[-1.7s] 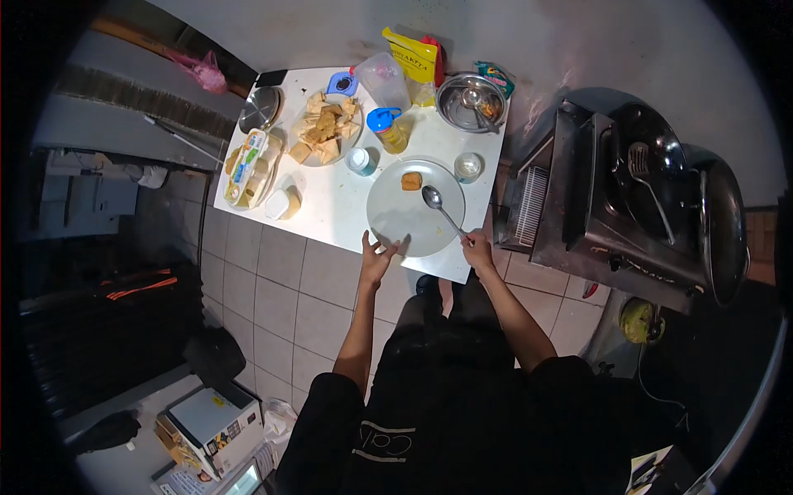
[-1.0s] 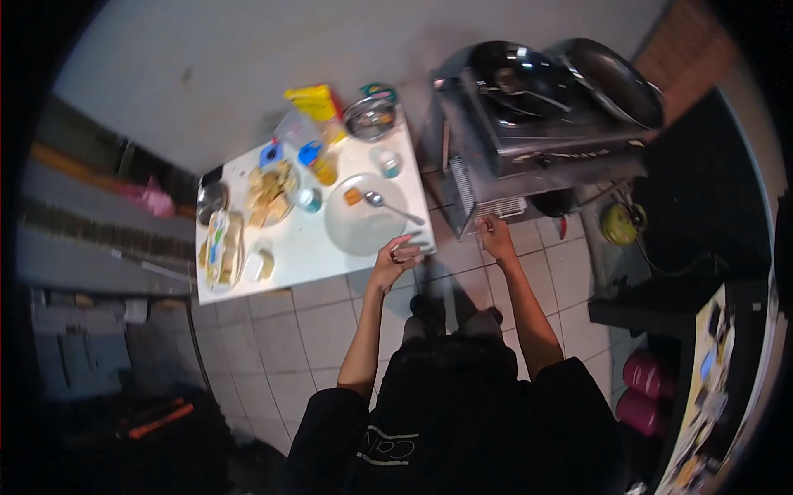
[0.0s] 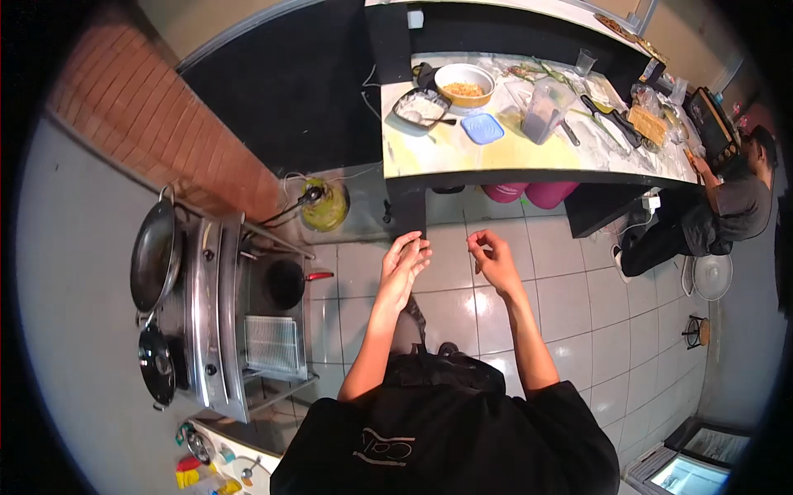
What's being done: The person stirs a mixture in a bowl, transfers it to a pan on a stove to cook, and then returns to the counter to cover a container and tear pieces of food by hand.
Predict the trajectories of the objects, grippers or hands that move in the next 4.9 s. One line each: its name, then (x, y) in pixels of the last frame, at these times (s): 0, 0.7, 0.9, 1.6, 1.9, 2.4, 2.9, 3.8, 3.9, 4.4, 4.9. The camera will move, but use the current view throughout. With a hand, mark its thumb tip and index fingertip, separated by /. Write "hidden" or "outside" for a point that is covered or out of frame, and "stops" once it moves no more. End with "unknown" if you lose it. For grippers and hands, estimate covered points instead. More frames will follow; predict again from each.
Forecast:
metal stirring spoon: (432, 120) (427, 92) (427, 89) (440, 63) (438, 63) (441, 85) (436, 87) (437, 82) (441, 74) (442, 86) (439, 88)
left hand: (416, 241)/(419, 231) (399, 112)/(388, 116) (400, 110)/(391, 112) (397, 106)/(389, 107) (398, 105)/(390, 104) (397, 103)/(391, 101) (395, 99)/(392, 98) (394, 105)/(392, 110) stops
right hand: (470, 239)/(469, 244) (444, 122)/(450, 132) (443, 118)/(448, 129) (451, 94)/(452, 92) (451, 93)/(449, 88) (454, 106)/(450, 108) (457, 100)/(448, 106) (461, 107)/(451, 94) (461, 100)/(451, 85) (462, 106)/(453, 96) (464, 110)/(451, 95)

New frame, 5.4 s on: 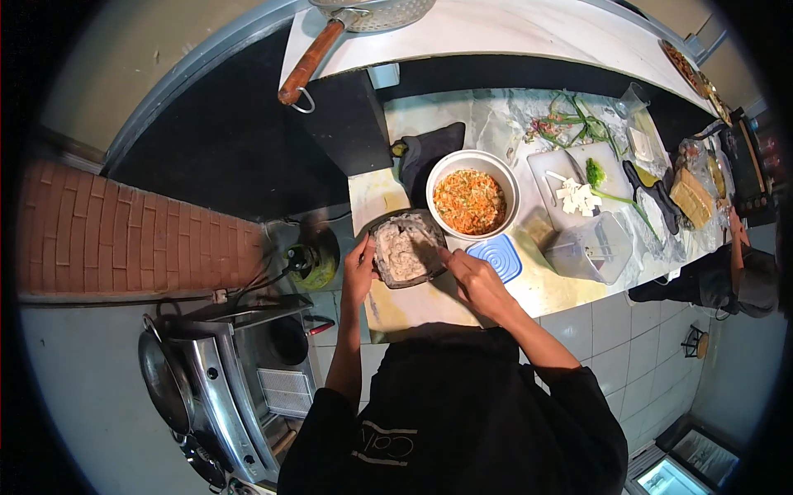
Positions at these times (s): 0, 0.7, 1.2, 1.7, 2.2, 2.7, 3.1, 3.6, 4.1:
metal stirring spoon: (430, 244) (437, 262) (442, 274) stops
blue square plastic lid: (496, 259) (496, 259) (496, 259) (502, 263) (505, 262) (535, 287) (570, 221) (584, 227) (568, 232)
tall clear plastic container with dark contents: (590, 249) (590, 249) (597, 250) (580, 245) (573, 236) (569, 232) (606, 235) (590, 255) hidden
left hand: (371, 239)/(372, 231) (363, 223)/(365, 214) (480, 249)/(486, 228) (520, 305)/(523, 269) (518, 283)/(506, 241) (559, 318)/(531, 241) (599, 245)/(572, 170) (594, 256)/(584, 189) (551, 226)/(545, 202)
right hand: (465, 278)/(443, 250) (479, 303)/(483, 265) (590, 274)/(643, 235) (570, 265)/(623, 229) (572, 265)/(613, 208) (568, 262)/(602, 201) (623, 263)/(621, 198) (600, 266)/(605, 185) (586, 267)/(595, 198)

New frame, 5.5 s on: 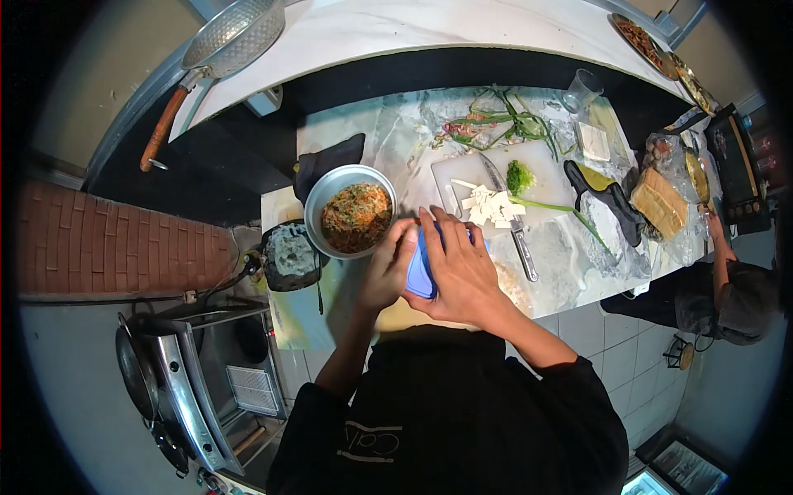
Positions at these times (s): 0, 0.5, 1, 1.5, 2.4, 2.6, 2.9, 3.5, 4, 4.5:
blue square plastic lid: (431, 260) (439, 264) (434, 271) (440, 259) (658, 164) (658, 124) (639, 100) (637, 93) (635, 86) (635, 86)
tall clear plastic container with dark contents: hidden hidden hidden hidden (606, 175) (633, 135) (626, 119) (613, 107) (615, 100) (615, 100)
left hand: (412, 230)/(418, 218) (363, 252)/(385, 221) (407, 245)/(410, 216) (441, 242)/(434, 212) (443, 226)/(452, 218) (467, 227)/(471, 223) (468, 221)/(474, 217) (472, 219)/(477, 212) (464, 227)/(466, 219) (466, 240)/(466, 226)
right hand: (415, 284)/(431, 211) (388, 286)/(397, 230) (428, 256)/(446, 212) (439, 260)/(444, 216) (630, 180)/(667, 157) (642, 138)/(673, 122) (630, 116)/(652, 96) (625, 97)/(639, 91) (552, 219)/(558, 214) (520, 248)/(530, 242)

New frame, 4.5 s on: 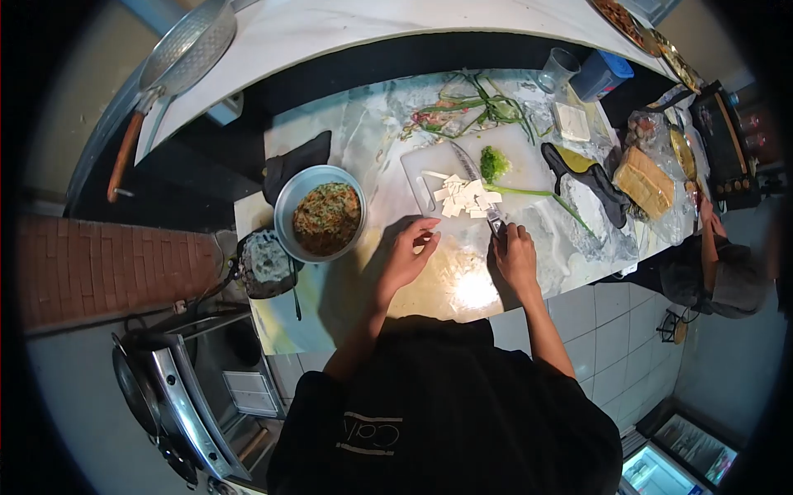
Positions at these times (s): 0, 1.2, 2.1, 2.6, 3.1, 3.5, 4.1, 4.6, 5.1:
left hand: (438, 235)/(438, 219) (457, 210)/(446, 179) (456, 208)/(450, 180) (456, 208)/(450, 177) (452, 206)/(450, 187) (454, 213)/(454, 192) (458, 207)/(455, 172) (461, 209)/(457, 183) (463, 210)/(458, 181)
right hand: (498, 237)/(508, 231) (477, 210)/(495, 194) (479, 213)/(489, 193) (478, 216)/(487, 193) (479, 211)/(486, 194) (478, 219)/(487, 197) (483, 224)/(490, 209) (489, 220)/(489, 213) (485, 211)/(485, 202)

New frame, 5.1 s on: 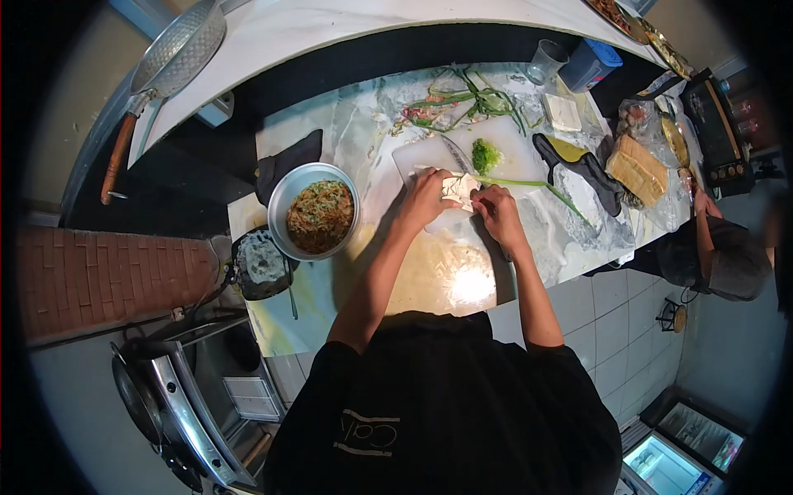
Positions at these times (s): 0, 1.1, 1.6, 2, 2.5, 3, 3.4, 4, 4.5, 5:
left hand: (457, 202)/(450, 174) (461, 195)/(455, 181) (457, 190)/(449, 179) (460, 186)/(455, 178) (461, 182)/(456, 175) (462, 195)/(460, 174) (455, 198)/(453, 170) stops
right hand: (478, 203)/(478, 193) (475, 206)/(481, 193) (474, 207)/(485, 183) (475, 206)/(480, 186) (475, 203)/(478, 188) (478, 201)/(480, 188) (468, 197)/(481, 183) (469, 195)/(478, 181) (465, 193)/(472, 179) (463, 200)/(465, 183)

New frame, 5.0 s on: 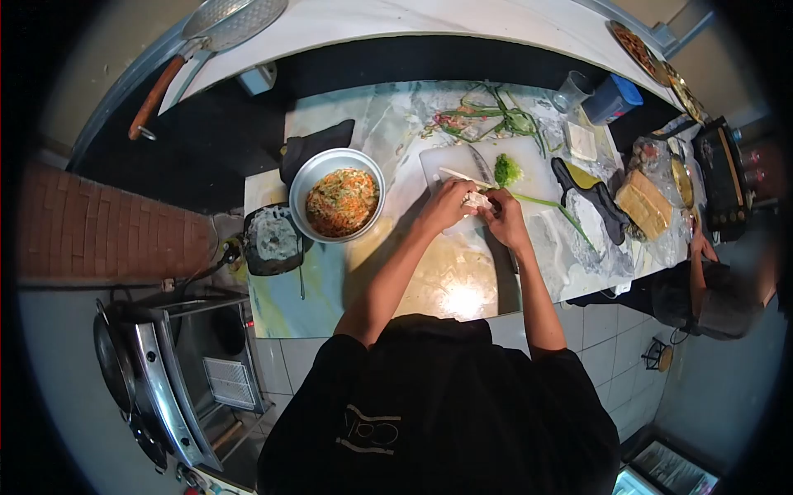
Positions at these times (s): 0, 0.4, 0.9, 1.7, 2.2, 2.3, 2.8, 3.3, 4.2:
bunch of white cheese slices: (476, 200) (472, 205) (475, 193) (443, 166) (437, 166) (436, 167) (435, 169) (451, 173) (443, 170)
left hand: (472, 207)/(470, 185) (473, 211)/(476, 198) (477, 198)/(476, 185) (455, 164)/(448, 158) (447, 163)/(440, 158) (448, 164)/(442, 158) (444, 166)/(437, 163) (453, 167)/(445, 167) (440, 167)/(439, 164)
right hand: (483, 208)/(486, 192) (482, 213)/(481, 197) (483, 197)/(485, 186) (476, 205)/(487, 185) (474, 204)/(480, 186) (477, 201)/(483, 183) (479, 200)/(480, 188) (464, 184)/(467, 180) (463, 173)/(468, 161)

